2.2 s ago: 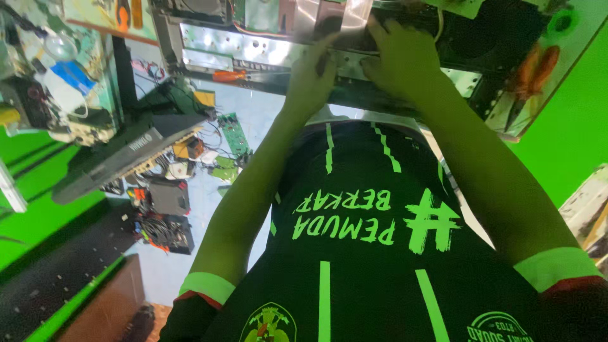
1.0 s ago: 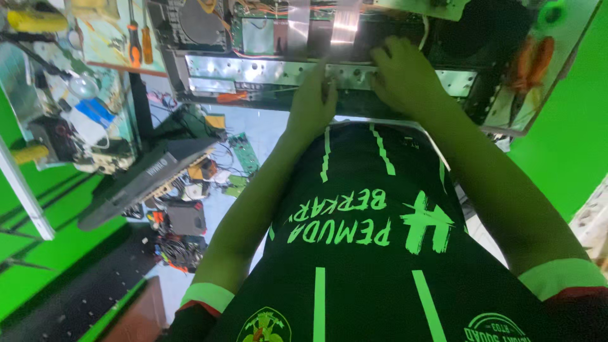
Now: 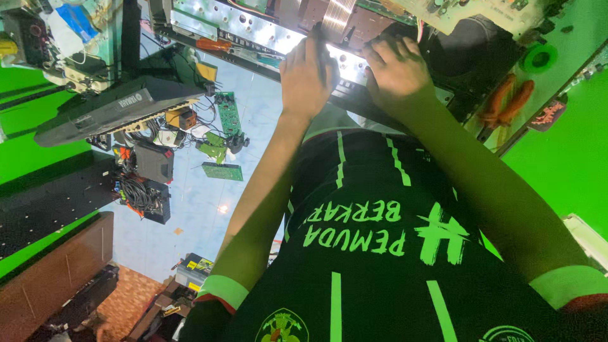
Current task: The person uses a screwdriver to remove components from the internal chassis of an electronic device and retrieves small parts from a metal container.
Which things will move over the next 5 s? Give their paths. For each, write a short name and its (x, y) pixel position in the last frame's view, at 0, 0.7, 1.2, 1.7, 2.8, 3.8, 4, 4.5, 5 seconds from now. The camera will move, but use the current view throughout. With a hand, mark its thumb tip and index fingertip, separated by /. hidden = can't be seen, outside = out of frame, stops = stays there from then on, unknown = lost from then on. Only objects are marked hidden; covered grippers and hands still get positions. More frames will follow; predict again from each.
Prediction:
left hand: (329, 64)/(311, 34) (329, 70)/(311, 48) (329, 69)/(312, 45) (324, 72)/(327, 58) (332, 78)/(333, 72) (212, 89)/(216, 87) (170, 109)/(174, 115) (176, 158)/(184, 164) (212, 194)/(217, 197)
right hand: (369, 72)/(369, 51) (373, 67)/(366, 52) (370, 65)/(368, 54) (370, 63)/(379, 47) (406, 100)/(408, 97) (405, 96)/(415, 90) (361, 130)/(370, 129) (319, 210)/(322, 205) (349, 244)/(346, 246)

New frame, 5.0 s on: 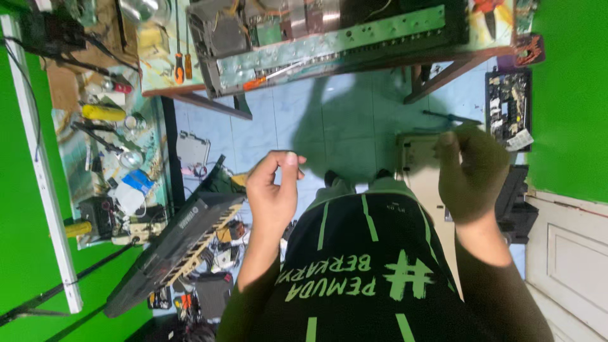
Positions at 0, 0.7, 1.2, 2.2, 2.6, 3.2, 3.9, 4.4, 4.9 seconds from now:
left hand: (295, 153)/(300, 158) (372, 161)/(370, 154) (400, 174)/(395, 165) (398, 164)/(394, 157) (392, 144)/(390, 146) (417, 39)/(421, 24) (445, 19)/outside (443, 23)/outside (441, 24)/outside
right hand: (444, 136)/(442, 146) (498, 154)/(504, 140) (492, 168)/(491, 167) (478, 164)/(479, 156) (493, 145)/(495, 132) (500, 64)/(508, 51) (476, 12)/outside (454, 28)/(462, 0) (453, 30)/outside

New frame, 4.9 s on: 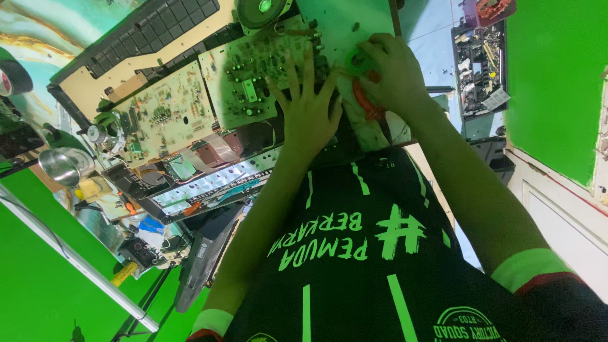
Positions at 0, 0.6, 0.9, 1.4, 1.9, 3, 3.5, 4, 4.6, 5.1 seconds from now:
green solder spool: (357, 61) (357, 27) (353, 20) stops
left hand: (339, 98)/(335, 69) (341, 93)/(338, 67) (340, 93)/(338, 64) (343, 92)/(340, 61) (344, 103)/(340, 69) (327, 115)/(326, 86) (327, 114)/(324, 96) (295, 144)/(290, 130) (204, 220)/(176, 202) (195, 223)/(169, 215)
right hand: (362, 79)/(362, 45) (358, 44)/(359, 9) (361, 39)/(363, 12) (373, 69)/(371, 49) (369, 72)/(371, 51) (359, 48)/(362, 43) (374, 41)/(376, 33) (369, 75)/(365, 69) (221, 186)/(216, 179) (205, 205)/(200, 194)

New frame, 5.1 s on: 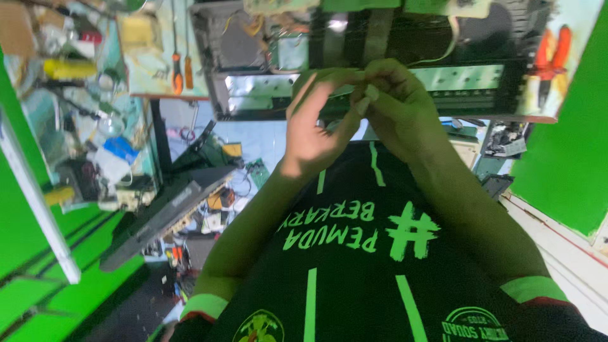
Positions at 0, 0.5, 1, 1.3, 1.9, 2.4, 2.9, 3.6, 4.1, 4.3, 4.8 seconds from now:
green solder spool: outside outside outside outside outside outside (546, 8) (543, 28) (539, 27) (535, 28) outside
left hand: (363, 103)/(354, 74) (492, 75)/(500, 52) (539, 58)/(541, 45) (524, 54)/(525, 39) (513, 60)/(523, 40) (499, 57)/(521, 42) (495, 66)/(520, 47) (501, 65)/(525, 45) (499, 73)/(524, 55) (504, 73)/(529, 55) (521, 64)/(542, 39)
right hand: (369, 91)/(367, 77) (491, 65)/(486, 60) (552, 50)/(556, 42) (537, 30)/(541, 26) (541, 14)/(547, 1) outside unknown

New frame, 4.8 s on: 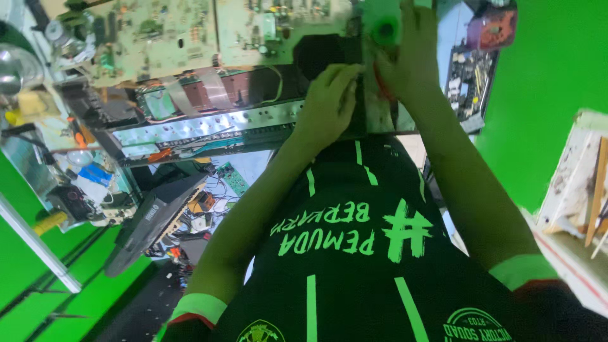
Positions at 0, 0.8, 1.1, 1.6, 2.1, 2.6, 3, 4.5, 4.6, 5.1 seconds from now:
left hand: (352, 92)/(360, 68) (153, 204)/(157, 201) (100, 257)/(102, 253) (48, 257)/(57, 256) outside/(3, 216) outside outside outside (7, 51)/(17, 53) (33, 58)/(41, 62)
right hand: (378, 46)/(399, 6) (201, 167)/(210, 165) (140, 202)/(150, 201) (68, 186)/(75, 180) outside outside outside outside outside outside

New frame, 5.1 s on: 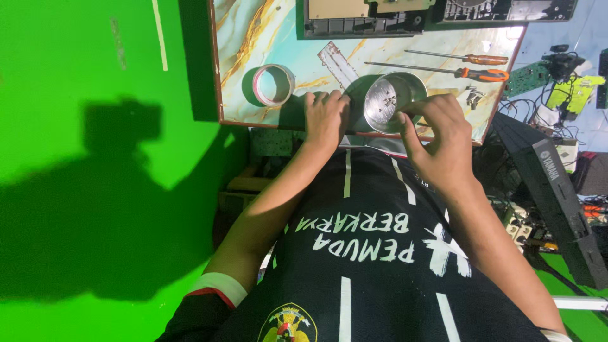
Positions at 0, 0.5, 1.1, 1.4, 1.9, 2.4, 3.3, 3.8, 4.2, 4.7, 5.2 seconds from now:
small tape roll: (340, 111) (340, 111) (340, 111) (340, 111) (340, 111) (340, 111) (339, 100) (330, 99) (316, 98) hidden hidden
tiny metal part: hidden hidden hidden (373, 95) (371, 128) (371, 135) hidden hidden hidden hidden (371, 101)
left hand: (342, 106)/(347, 102) (344, 103)/(344, 99) (347, 97)/(349, 95) (361, 98)/(366, 91) (366, 130)/(367, 121) (365, 138)/(373, 133) (347, 118)/(340, 81) (332, 113)/(325, 88) (320, 112)/(311, 88) (341, 100)/(339, 86) (369, 111)/(365, 96)
right hand: (402, 118)/(405, 113) (394, 119)/(397, 113) (387, 109)/(390, 102) (381, 108)/(378, 97) (375, 131)/(369, 124) (374, 138)/(374, 130) (413, 106)/(408, 118) (406, 109)/(402, 121) (403, 102)/(399, 109) (386, 98)/(382, 102) (375, 105)/(368, 104)

